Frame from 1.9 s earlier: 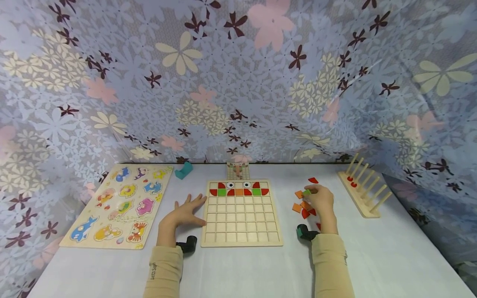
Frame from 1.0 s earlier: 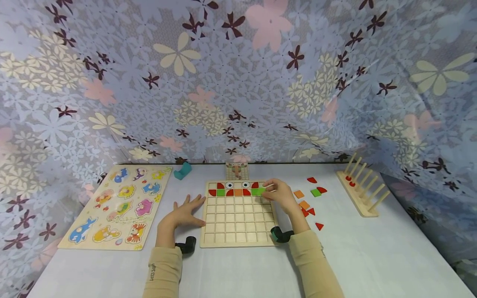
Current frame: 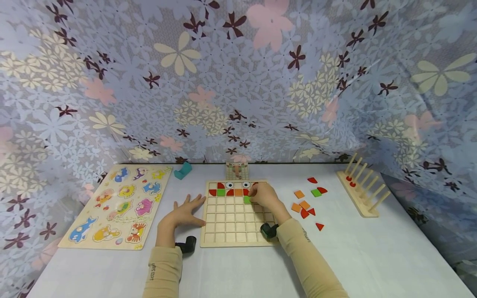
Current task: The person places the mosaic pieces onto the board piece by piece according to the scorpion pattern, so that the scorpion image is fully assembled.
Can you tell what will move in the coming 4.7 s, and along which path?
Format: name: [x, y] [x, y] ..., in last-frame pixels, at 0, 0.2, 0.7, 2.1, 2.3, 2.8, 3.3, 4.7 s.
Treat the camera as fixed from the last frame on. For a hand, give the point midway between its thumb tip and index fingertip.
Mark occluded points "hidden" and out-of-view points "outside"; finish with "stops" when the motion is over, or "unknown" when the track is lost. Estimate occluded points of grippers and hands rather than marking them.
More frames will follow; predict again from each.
green square tile: [315, 192] [315, 192] [315, 192] [314, 194] [313, 198] [311, 195] [289, 188] [231, 198]
right hand: [255, 198] [255, 198] [264, 193] [315, 194] [318, 198] [315, 194] [295, 185] [238, 193]

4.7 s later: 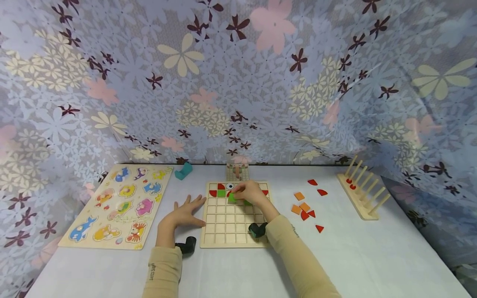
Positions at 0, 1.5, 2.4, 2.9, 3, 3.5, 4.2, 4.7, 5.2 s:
red quarter-circle tile: [323, 192] [323, 192] [323, 192] [323, 192] [322, 192] [316, 195] [308, 198] [299, 191] [276, 192]
right hand: [239, 195] [253, 191] [295, 189] [330, 193] [331, 194] [323, 194] [312, 200] [301, 191] [277, 191]

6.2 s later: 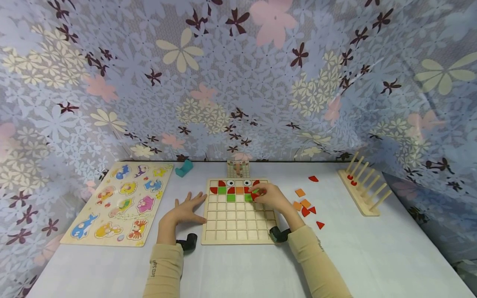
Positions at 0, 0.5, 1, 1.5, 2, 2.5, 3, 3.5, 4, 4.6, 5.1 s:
red quarter-circle tile: [255, 195] [250, 204] stops
red quarter-circle tile: [314, 179] [314, 179] [314, 179] [314, 179] [314, 179] [313, 179] [312, 179] [312, 179] [308, 183] [283, 180] [259, 184]
right hand: [258, 195] [256, 201] [256, 204] [255, 204] [272, 191] [295, 180] [309, 175] [314, 181] [312, 183] [286, 180] [265, 186]

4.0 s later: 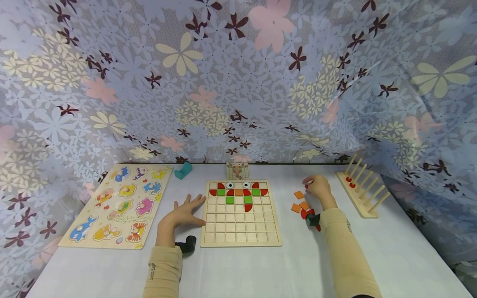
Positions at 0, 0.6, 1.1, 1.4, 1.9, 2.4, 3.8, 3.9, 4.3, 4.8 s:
red quarter-circle tile: [307, 185] [282, 181] [258, 186] [243, 192] [230, 207] stops
right hand: [311, 185] [285, 182] [264, 188] [248, 193] [236, 204] [237, 206] [279, 193] [283, 194] [295, 206] [301, 207]

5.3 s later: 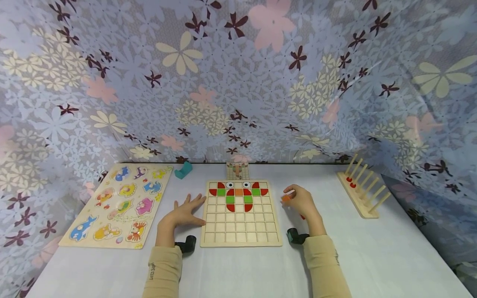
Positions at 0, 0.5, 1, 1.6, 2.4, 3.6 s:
orange square tile: [286, 199] [262, 195] [244, 194] [239, 199] stops
right hand: [290, 197] [266, 193] [249, 193] [245, 197] [251, 188] [296, 186]

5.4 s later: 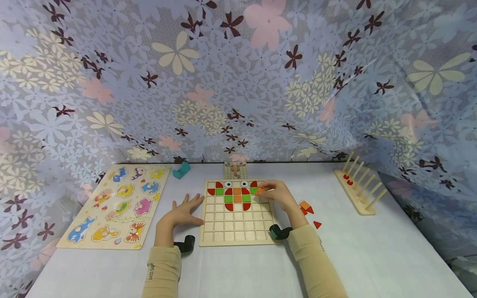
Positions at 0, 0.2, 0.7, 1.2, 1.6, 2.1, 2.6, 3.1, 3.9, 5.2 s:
orange square tile: [261, 190] [251, 194] [239, 203] stops
orange square tile: [305, 204] [305, 204] [305, 204] [305, 204] [305, 204] [305, 204] [304, 204] [304, 204] [288, 193] [237, 215]
right hand: [264, 190] [254, 194] [243, 201] [244, 205] [245, 202] [270, 194] [292, 193] [306, 201] [293, 190] [244, 212]

